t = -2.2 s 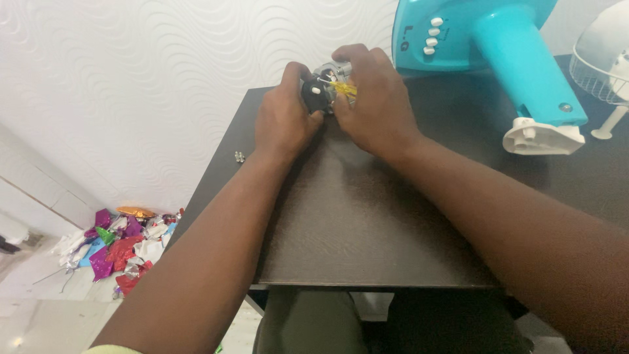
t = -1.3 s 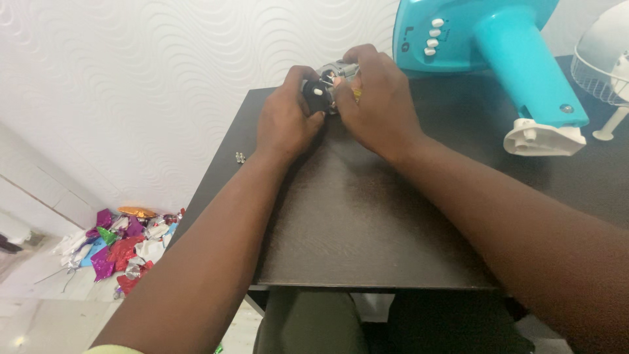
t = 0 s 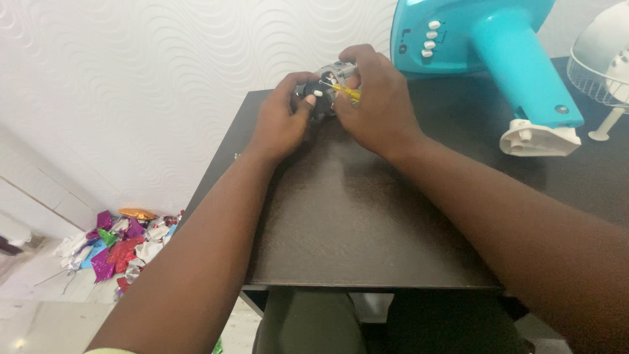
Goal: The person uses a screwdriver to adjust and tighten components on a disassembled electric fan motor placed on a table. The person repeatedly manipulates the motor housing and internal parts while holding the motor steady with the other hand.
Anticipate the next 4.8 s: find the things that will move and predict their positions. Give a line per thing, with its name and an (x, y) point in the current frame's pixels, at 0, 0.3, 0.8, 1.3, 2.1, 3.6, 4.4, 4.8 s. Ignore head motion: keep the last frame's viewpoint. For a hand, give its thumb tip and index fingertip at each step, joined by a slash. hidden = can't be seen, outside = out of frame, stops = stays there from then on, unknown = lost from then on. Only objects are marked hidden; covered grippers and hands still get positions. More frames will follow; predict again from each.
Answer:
yellow screwdriver: (344, 90) (351, 92) (346, 91) (347, 92) (366, 86) (380, 89) (377, 90) (375, 93)
black gearbox cover plate: (317, 98) (320, 100) (319, 100) (319, 101) (332, 98) (344, 115) (340, 117) (338, 122)
left hand: (312, 101)/(313, 77) (312, 101)/(314, 77) (310, 91)/(307, 82) (308, 90)/(308, 83) (323, 97)/(323, 90) (333, 141)/(327, 124) (319, 130)/(316, 128) (301, 140)/(299, 130)
right hand: (342, 94)/(346, 56) (343, 86)/(353, 58) (343, 97)/(347, 60) (344, 86)/(350, 56) (337, 102)/(341, 88) (353, 104)/(357, 107) (352, 107)/(357, 112) (351, 111)/(355, 115)

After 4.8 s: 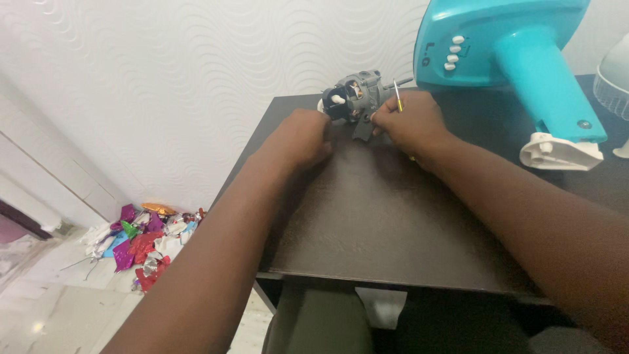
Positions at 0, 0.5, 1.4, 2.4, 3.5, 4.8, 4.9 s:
small metal screw: hidden hidden (258, 138) (263, 154) (265, 156) hidden hidden
left hand: (325, 144)/(324, 134) (323, 150)/(320, 138) (254, 139)/(255, 138) (260, 152)/(260, 156) (264, 154)/(260, 157) (251, 129)/(247, 130) (263, 121)/(257, 121)

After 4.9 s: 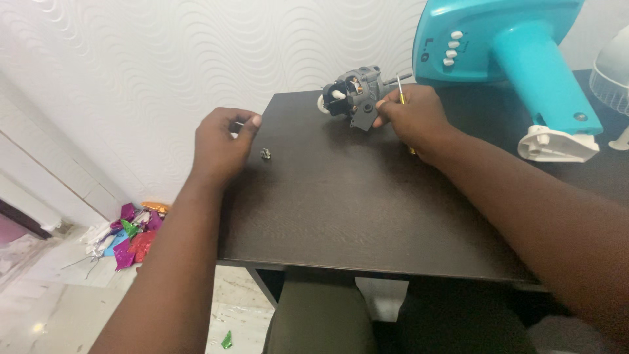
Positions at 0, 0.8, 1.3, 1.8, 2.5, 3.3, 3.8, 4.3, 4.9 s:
yellow screwdriver: (402, 99) (406, 97) (430, 90) (463, 82) (472, 87) (585, 75) outside outside outside
black gearbox cover plate: (365, 116) (369, 115) (395, 103) (430, 90) (438, 92) (504, 69) outside outside (626, 165)
left hand: (260, 118)/(254, 118) (353, 136)/(341, 133) (392, 112)/(381, 133) (438, 87)/(435, 115) (430, 84)/(432, 99) (486, 69)/(481, 84) (506, 84)/(499, 98) (488, 85)/(484, 100) (482, 81)/(478, 97)
right hand: (379, 106)/(378, 112) (383, 104)/(383, 112) (410, 91)/(408, 98) (441, 74)/(437, 83) (448, 74)/(449, 75) (535, 64)/(541, 66) outside outside outside

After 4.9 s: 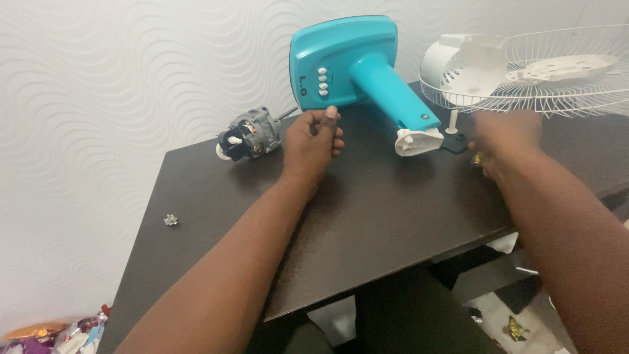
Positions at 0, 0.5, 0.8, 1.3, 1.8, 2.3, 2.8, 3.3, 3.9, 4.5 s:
grey fan motor: (251, 134) (251, 134) (251, 134) (239, 138) (232, 140) (230, 143) (227, 143) (227, 143) (227, 143) (223, 146)
yellow screwdriver: (478, 157) (454, 75) (355, 91) (289, 121) (276, 133) (279, 133) (269, 142) (259, 144) (264, 138) (271, 131)
left hand: (334, 110)/(338, 122) (324, 111)/(316, 111) (276, 95)/(271, 100) (175, 113)/(176, 120) (204, 148)/(208, 155) (200, 134)/(204, 145) (207, 132)/(213, 147) (222, 136)/(220, 153) (223, 143)/(218, 150) (212, 134)/(207, 130)
right hand: (477, 123)/(485, 129) (432, 67)/(436, 75) (332, 86)/(341, 92) (271, 124)/(281, 122) (255, 145)/(261, 122) (260, 145)/(267, 132) (242, 150)/(255, 149) (237, 149)/(251, 147) (247, 147)/(252, 141) (247, 135)/(257, 138)

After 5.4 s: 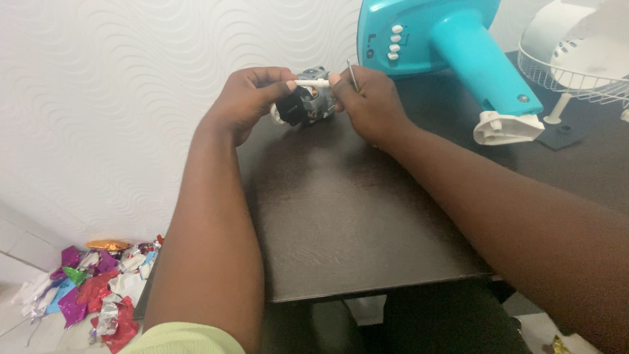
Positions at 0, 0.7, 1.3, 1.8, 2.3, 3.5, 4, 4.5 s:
yellow screwdriver: (357, 87) (378, 90) (390, 115) (391, 118) (396, 112) (457, 64) (494, 54) (559, 34)
white plastic gear shaft: (313, 83) (333, 70) (366, 70) (371, 72) (375, 76) (423, 54) (450, 47) (495, 45)
left hand: (293, 88)/(294, 81) (314, 73)/(309, 65) (364, 84)/(350, 81) (368, 90)/(355, 89) (374, 96)/(366, 98) (410, 80)/(411, 81) (434, 82)/(426, 84) (475, 75)/(461, 77)
right hand: (333, 78)/(338, 97) (357, 73)/(352, 82) (376, 59)/(375, 65) (375, 69)/(377, 72) (376, 75)/(376, 77) (413, 55)/(418, 68) (445, 47)/(457, 49) (490, 43)/(519, 24)

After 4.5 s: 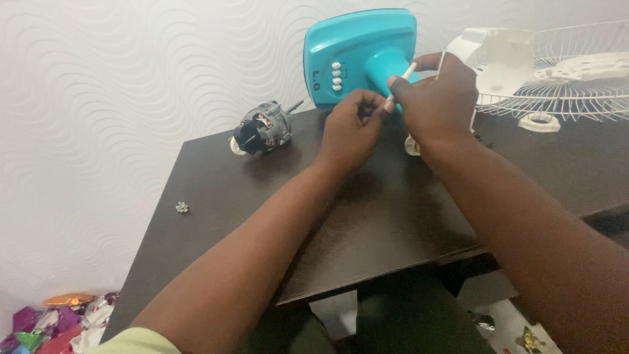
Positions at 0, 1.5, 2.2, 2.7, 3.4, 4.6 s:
yellow screwdriver: (439, 73) (496, 170) (494, 174) (493, 174) (502, 109) (501, 104)
white plastic gear shaft: (402, 82) (483, 133) (481, 138) (472, 139) (471, 125) (449, 108)
left hand: (390, 106)/(381, 108) (436, 142)/(416, 133) (433, 144)/(415, 134) (433, 143)/(414, 133) (433, 142)/(413, 133) (430, 153)/(411, 140)
right hand: (393, 82)/(412, 67) (472, 124)/(495, 126) (470, 126)/(494, 130) (465, 127)/(495, 127) (465, 134)/(485, 124) (489, 101)/(492, 112)

